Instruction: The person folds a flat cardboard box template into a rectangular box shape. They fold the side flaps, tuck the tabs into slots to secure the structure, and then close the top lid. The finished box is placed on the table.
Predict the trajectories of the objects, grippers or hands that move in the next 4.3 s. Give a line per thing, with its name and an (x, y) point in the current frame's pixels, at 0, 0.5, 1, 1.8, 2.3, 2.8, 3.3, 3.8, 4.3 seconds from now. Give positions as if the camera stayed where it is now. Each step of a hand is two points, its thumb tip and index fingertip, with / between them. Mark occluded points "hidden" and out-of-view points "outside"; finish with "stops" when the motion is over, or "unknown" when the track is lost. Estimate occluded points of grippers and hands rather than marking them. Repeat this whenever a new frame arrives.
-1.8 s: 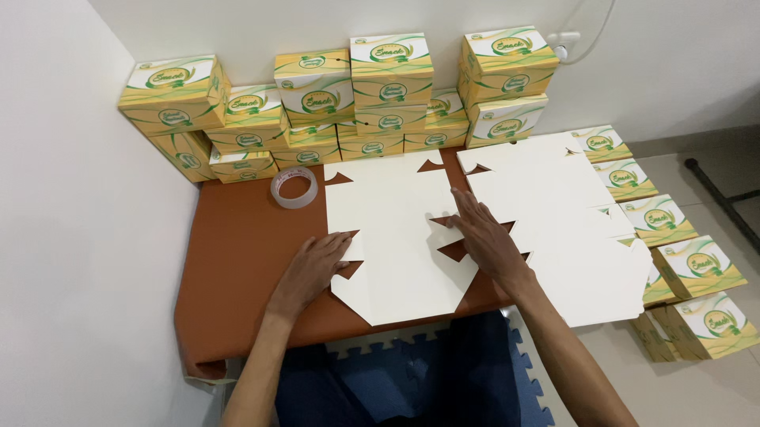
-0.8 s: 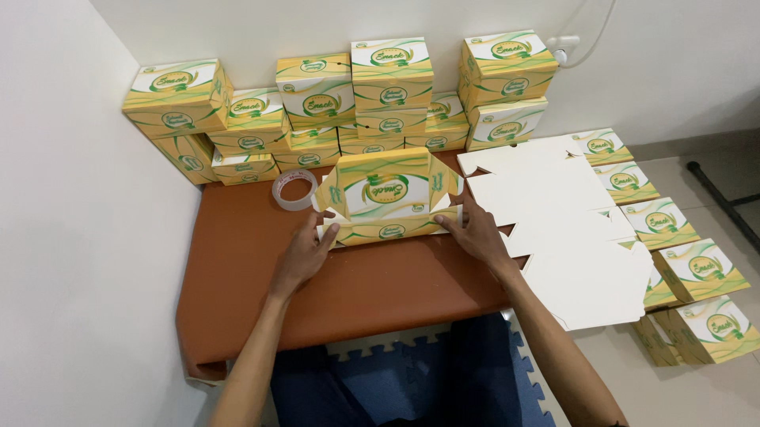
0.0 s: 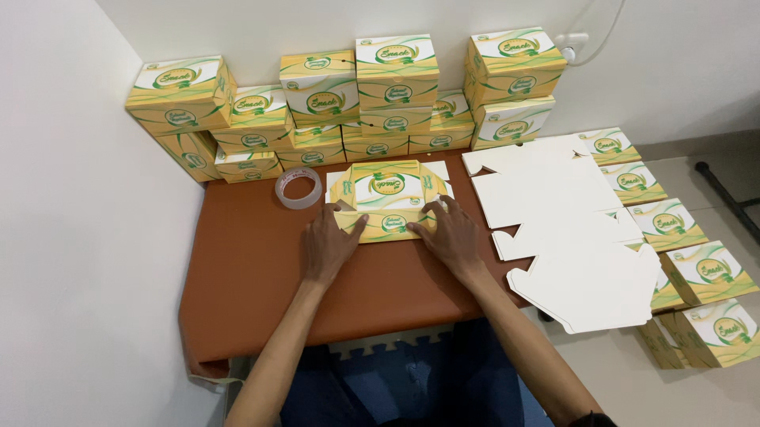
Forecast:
left hand: (365, 217)/(338, 211) (375, 225)/(337, 211) (357, 225)/(323, 188) (358, 227)/(336, 194) (355, 221)/(337, 201) (358, 229)/(351, 205) (361, 223)/(352, 206) (347, 229)/(357, 220) (331, 236)/(359, 226)
right hand: (410, 224)/(424, 213) (407, 227)/(427, 210) (420, 215)/(438, 194) (416, 213)/(433, 166) (416, 209)/(430, 183) (427, 226)/(430, 208) (425, 205)/(428, 194) (444, 218)/(431, 217) (461, 223)/(420, 224)

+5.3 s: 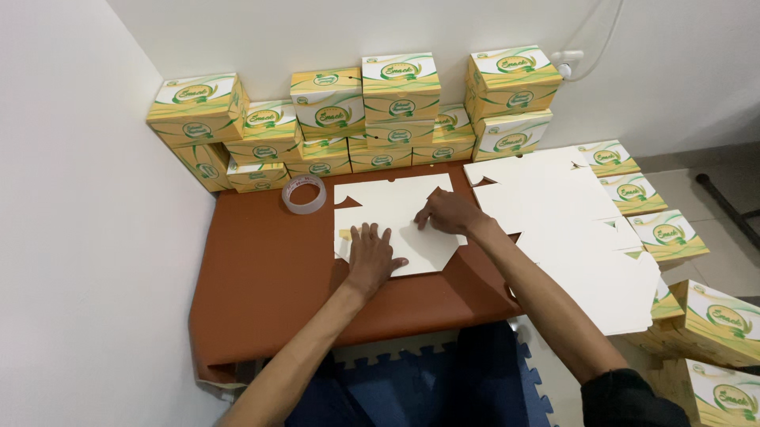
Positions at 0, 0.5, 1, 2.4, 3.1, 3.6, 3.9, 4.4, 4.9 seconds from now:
yellow and white cardboard snack box template: (398, 227) (395, 235) (397, 242) (396, 231) stops
left hand: (408, 259)/(388, 233) (386, 269)/(395, 249) (391, 250)/(378, 235) (364, 234)/(389, 212) (361, 205)/(371, 182) (401, 272)/(401, 253) stops
right hand: (431, 219)/(417, 227) (444, 216)/(423, 213) (445, 271)/(433, 266) (448, 272)/(430, 256) (463, 263)/(436, 249) (432, 261)/(457, 236) (431, 266)/(456, 229) (428, 256)/(440, 222) (420, 266)/(421, 229)

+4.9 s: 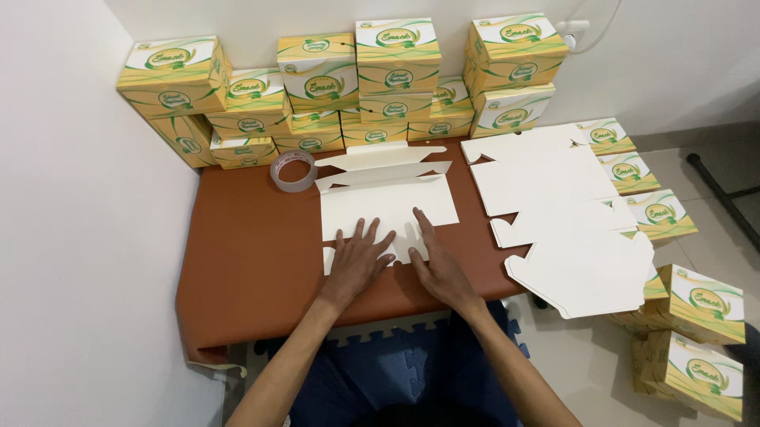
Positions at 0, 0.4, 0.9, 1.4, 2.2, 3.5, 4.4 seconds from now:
left hand: (395, 255)/(395, 234) (394, 256)/(384, 223) (321, 259)/(333, 248) (337, 248)/(333, 253) (362, 259)/(342, 223) (396, 274)/(385, 244) (383, 262)/(385, 240)
right hand: (415, 249)/(417, 211) (395, 257)/(401, 226) (412, 257)/(395, 232) (412, 256)/(394, 232) (411, 256)/(394, 233) (403, 255)/(395, 234) (410, 255)/(394, 239)

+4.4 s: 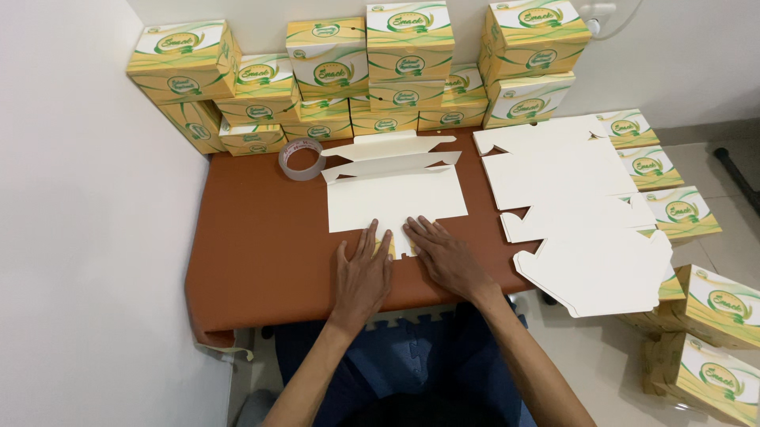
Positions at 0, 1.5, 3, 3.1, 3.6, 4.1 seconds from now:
left hand: (389, 252)/(392, 229) (389, 253)/(391, 230) (380, 231)/(382, 207) stops
right hand: (416, 246)/(401, 229) (420, 248)/(401, 232) (429, 217)/(462, 182) (427, 218)/(455, 176) (428, 216)/(448, 177) (427, 218)/(443, 169)

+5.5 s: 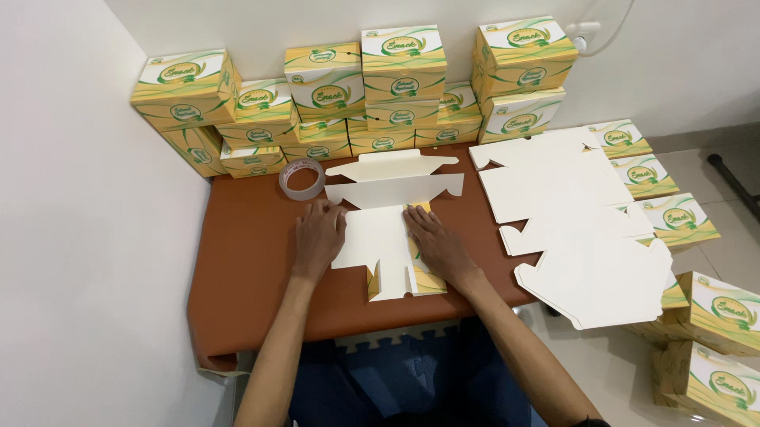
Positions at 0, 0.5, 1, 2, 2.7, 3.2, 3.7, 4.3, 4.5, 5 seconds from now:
yellow and white cardboard snack box template: (389, 225) (390, 226) (391, 227) (396, 224) (400, 229) (403, 234) (406, 237) (429, 216) stops
left hand: (342, 215)/(345, 217) (343, 198)/(343, 208) (352, 200)/(353, 219) (397, 222)/(370, 197) (355, 239)/(346, 193) (355, 232)/(349, 195) (357, 230)/(356, 196) (393, 193)/(401, 172) (406, 180)/(414, 165) (389, 257)/(373, 221)
right hand: (410, 232)/(403, 215) (413, 233)/(402, 214) (412, 235)/(402, 214) (410, 230)/(403, 212) (438, 223)/(429, 193) (456, 218)/(448, 211) (475, 173)/(469, 171) (504, 231)/(519, 209) (505, 246)/(516, 230) (445, 243)/(443, 231)

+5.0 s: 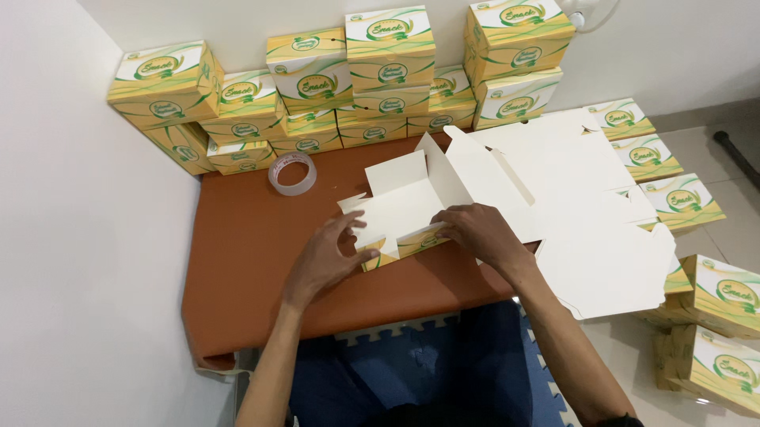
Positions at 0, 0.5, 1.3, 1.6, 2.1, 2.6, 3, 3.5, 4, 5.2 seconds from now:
left hand: (379, 253)/(363, 216) (377, 240)/(380, 233) (392, 234)/(391, 231) (398, 241)/(394, 233) (405, 237)/(393, 235) (404, 238)/(397, 245) (411, 244)/(402, 238) (412, 242)/(407, 236) (407, 247)/(405, 239) (403, 243)/(398, 240)
right hand: (438, 236)/(436, 224) (438, 228)/(440, 229) (433, 231)/(430, 233) (428, 231)/(429, 235) (430, 232)/(430, 237) (430, 232)/(431, 236) (431, 232)/(428, 233) (431, 233)/(426, 232) (484, 267)/(443, 213) (427, 226)/(432, 219)

